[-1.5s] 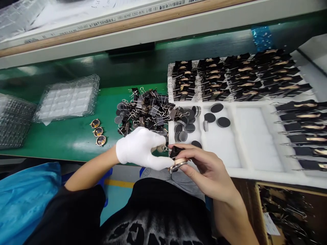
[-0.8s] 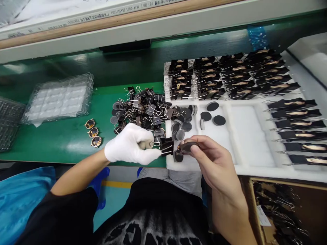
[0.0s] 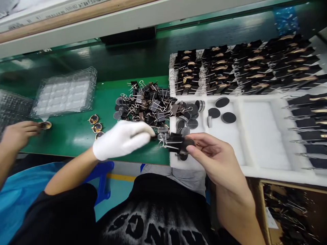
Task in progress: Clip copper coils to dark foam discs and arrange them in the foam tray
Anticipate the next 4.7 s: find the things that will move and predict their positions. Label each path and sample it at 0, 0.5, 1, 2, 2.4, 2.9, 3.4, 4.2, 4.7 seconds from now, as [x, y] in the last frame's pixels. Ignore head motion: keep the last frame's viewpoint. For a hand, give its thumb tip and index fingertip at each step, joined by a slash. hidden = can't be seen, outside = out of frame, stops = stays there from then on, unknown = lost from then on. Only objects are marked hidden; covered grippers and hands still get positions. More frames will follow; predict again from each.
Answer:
copper-colored ring: [187, 144] [181, 152] [174, 163] [195, 140] [193, 138] [193, 159] [211, 145] [307, 104] [273, 96]
dark foam disc: [188, 144] [184, 154] [176, 166] [196, 143] [194, 142] [195, 165] [210, 150] hidden hidden
black binder clip: [175, 142] [194, 145] [190, 160] [211, 140] [209, 140] [213, 165] [232, 152] hidden hidden
black binder clip: hidden [127, 147] [174, 144] [178, 145] [180, 144] [180, 147] [195, 142] [281, 103] [255, 98]
left hand: [147, 134]/[150, 138] [126, 142]/[116, 152] [165, 147]/[162, 151] [166, 150]/[159, 151] [170, 147]/[159, 151] [178, 127]/[184, 145] [187, 138]/[196, 130] [168, 137]/[174, 126] [159, 142]/[167, 132]
right hand: [187, 145]/[185, 137] [180, 156]/[180, 136] [169, 170]/[173, 155] [193, 140]/[195, 136] [190, 140]/[193, 136] [188, 159]/[199, 148] [217, 156]/[203, 141] [307, 105]/[293, 101] [275, 95]/[266, 95]

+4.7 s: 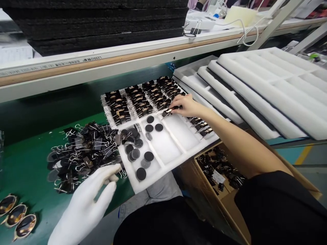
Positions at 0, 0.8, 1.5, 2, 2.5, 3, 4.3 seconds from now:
copper-colored ring: [25, 227] [25, 227] [25, 227] [35, 221] [43, 219] [100, 196] [117, 209]
dark foam disc: [159, 127] [159, 127] [159, 127] [160, 133] [160, 132] [104, 197] [121, 205]
left hand: [112, 182]/[118, 167] [113, 184]/[118, 170] [7, 235]/outside [51, 219]/[28, 214] [61, 208]/[44, 211] [117, 192]/[106, 186] [58, 201]/[58, 200]
right hand: [171, 110]/[169, 110] [171, 112]/[170, 111] [164, 138]/[159, 136] [162, 136]/[160, 131] [161, 131]/[158, 128] [108, 194]/[107, 189] [120, 206]/[117, 203]

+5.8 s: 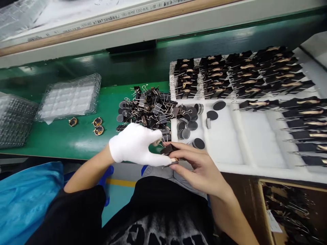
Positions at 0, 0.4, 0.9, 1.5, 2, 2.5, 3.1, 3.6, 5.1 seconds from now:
copper-colored ring: [173, 161] [178, 153] [190, 127] [184, 126] [200, 133] [149, 156] [177, 158] [183, 158] [196, 144]
dark foam disc: [174, 163] [178, 154] [189, 130] [183, 128] [203, 136] [151, 157] [178, 159] [183, 159] [194, 146]
black binder clip: [167, 149] [170, 143] [176, 132] [174, 132] [195, 145] [152, 165] [180, 167] [195, 156] [207, 148]
black binder clip: hidden hidden hidden hidden [122, 128] [138, 141] [169, 146] [169, 160] [182, 143]
left hand: [164, 157]/[150, 146] [164, 147]/[156, 146] [170, 136]/[167, 142] [169, 134]/[165, 141] [123, 128]/[120, 123] [127, 129]/[128, 140] [167, 158]/[148, 154] [160, 166]/[143, 165] [181, 141]/[184, 128]
right hand: [170, 165]/[166, 161] [176, 153]/[174, 149] [192, 127]/[187, 129] [183, 126]/[180, 128] [206, 130]/[201, 132] [151, 155]/[144, 154] [175, 157]/[167, 157] [179, 164]/[176, 161] [192, 167]/[192, 126]

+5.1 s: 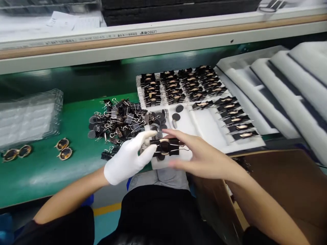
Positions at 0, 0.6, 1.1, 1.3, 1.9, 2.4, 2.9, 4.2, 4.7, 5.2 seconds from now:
copper-colored ring: [165, 145] [209, 109] [209, 109] [206, 111] stops
copper-colored ring: [65, 154] [65, 154] [65, 154] [65, 154] [66, 158] [85, 152] [135, 146] [167, 143] [165, 139] [173, 132]
dark foam disc: hidden hidden hidden [171, 143] [173, 146] [143, 142] [136, 145] [168, 143] [167, 141] [174, 133]
black binder clip: [155, 147] [199, 113] stops
black binder clip: hidden hidden hidden hidden hidden hidden hidden [150, 118] [159, 130] [160, 132]
left hand: [154, 146]/[155, 133] [123, 134]/[128, 119] [119, 133]/[125, 120] [102, 136]/[100, 121] [77, 155]/[58, 152] [82, 147]/[84, 144] [127, 137]/[139, 135] [145, 111]/[135, 119] [152, 134]/[146, 142] [152, 136]/[141, 143]
right hand: [165, 166]/[160, 130] [207, 110]/[207, 110] [207, 109]/[207, 108] [200, 119]/[200, 110] [175, 146]/[173, 143] [142, 142]/[144, 138] [148, 151]/[139, 152] [170, 141]/[168, 136] [169, 139]/[165, 134] [174, 133]/[171, 129]

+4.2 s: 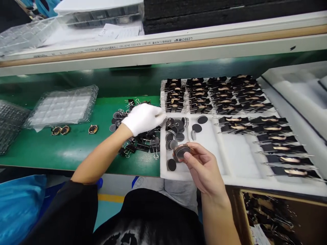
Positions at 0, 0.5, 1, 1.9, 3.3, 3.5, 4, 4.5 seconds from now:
copper-colored ring: [181, 152] [181, 148] [191, 143] [206, 143] [189, 158] [189, 161] [191, 159] [189, 151]
dark foam disc: [182, 153] [182, 151] [191, 144] [205, 145] [187, 159] [186, 162] [186, 162] [187, 153]
black binder clip: [169, 122] [177, 137] [178, 139] [198, 153] [200, 162] [200, 164] [202, 165] [200, 155]
left hand: [165, 114]/[153, 121] [168, 140]/[159, 146] [167, 142]/[154, 147] [175, 116]/[161, 120] [167, 152]/[154, 156] [170, 155]/[154, 157] [169, 161]/[175, 139] [171, 148]/[177, 145]
right hand: [185, 152]/[185, 146] [185, 150]/[181, 143] [192, 144]/[190, 139] [208, 140]/[198, 143] [180, 165]/[181, 165] [178, 167]/[177, 167] [183, 158]/[178, 156] [188, 157]/[202, 126]

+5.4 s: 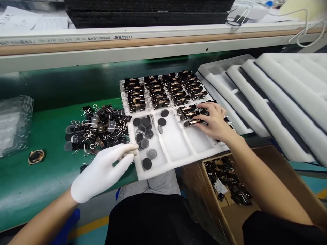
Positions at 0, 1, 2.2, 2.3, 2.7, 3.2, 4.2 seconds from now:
copper-colored ring: [197, 121] [191, 125] stops
copper-colored ring: [36, 157] [48, 160] [131, 162] [130, 166] [133, 174] [106, 178] [137, 162]
dark foam disc: [160, 129] [157, 132] [123, 165] [120, 170] [115, 181] [90, 184] [125, 164]
black binder clip: hidden hidden hidden hidden hidden [78, 167] [133, 149]
left hand: [132, 155]/[138, 149] [58, 158]/[46, 149] [132, 163]/[131, 136] [131, 166]/[123, 136] [106, 176]/[108, 164] [74, 161]/[66, 178] [130, 160]/[111, 160]
right hand: [193, 122]/[193, 121] [163, 134]/[162, 131] [135, 163]/[127, 137] [133, 166]/[124, 141] [129, 177]/[126, 176] [103, 179]/[103, 174] [136, 163]/[130, 160]

